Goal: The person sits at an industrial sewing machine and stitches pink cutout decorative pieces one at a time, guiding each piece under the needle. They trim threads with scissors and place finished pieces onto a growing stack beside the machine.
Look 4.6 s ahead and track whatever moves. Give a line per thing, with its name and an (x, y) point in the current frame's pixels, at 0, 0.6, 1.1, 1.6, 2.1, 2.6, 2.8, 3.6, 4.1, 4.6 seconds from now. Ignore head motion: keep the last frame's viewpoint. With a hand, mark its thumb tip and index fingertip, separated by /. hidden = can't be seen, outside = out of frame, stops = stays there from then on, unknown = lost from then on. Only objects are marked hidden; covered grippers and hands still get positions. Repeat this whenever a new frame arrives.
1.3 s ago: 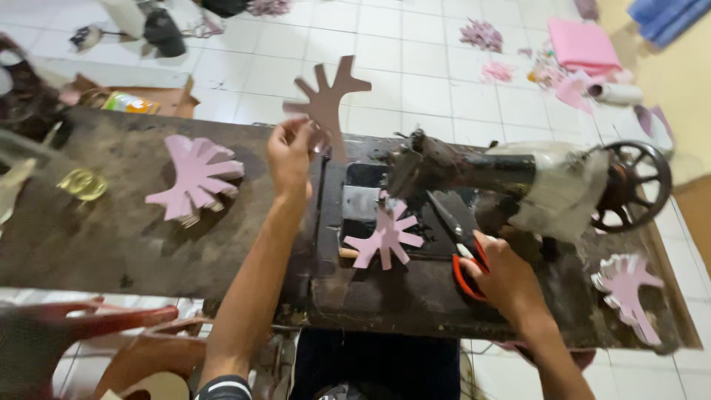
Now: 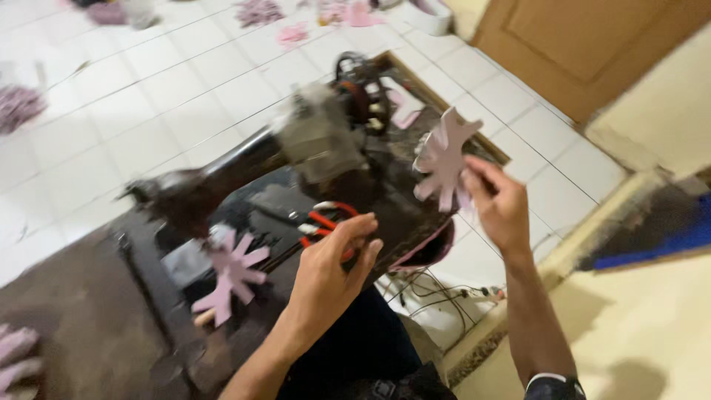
pink branched cutout piece: (448, 159) (444, 154) (446, 155) (445, 142) stops
pink branched cutout piece: (231, 273) (231, 273) (231, 273) (231, 273) (237, 264) (236, 257) (245, 256) (231, 263) (203, 244) (214, 239)
left hand: (378, 246)/(370, 220) (420, 158)/(415, 154) (423, 166)/(418, 163) (426, 192)/(423, 168) (238, 297)/(230, 286) (256, 265)/(240, 245) (256, 263)/(238, 243) (257, 256)/(230, 242) (206, 272)/(192, 259) (214, 251)/(195, 234)
right hand: (467, 176)/(467, 159) (464, 164)/(467, 150) (468, 180)/(471, 157) (484, 157)/(492, 141) (308, 234)/(296, 217) (236, 224)/(232, 205) (249, 205)/(256, 205) (247, 214)/(245, 216) (240, 215)/(247, 221) (238, 217)/(240, 221)

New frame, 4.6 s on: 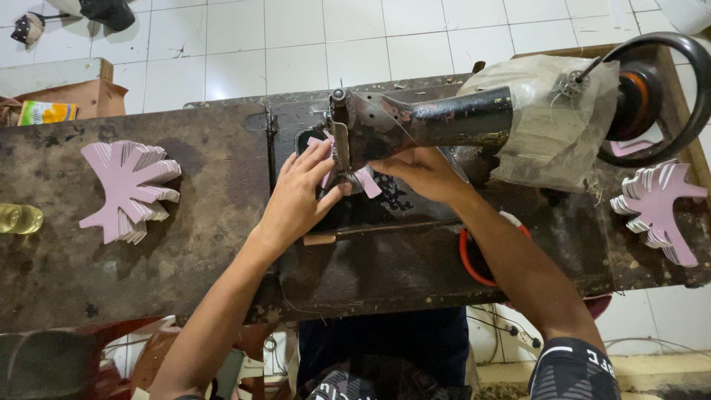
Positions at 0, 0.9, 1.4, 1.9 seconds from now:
pink branched cutout piece: (340, 169) (317, 204) (350, 208) (354, 204)
left hand: (342, 190)/(333, 163) (361, 239)/(335, 208) (377, 243)/(360, 208) (365, 241)/(370, 209)

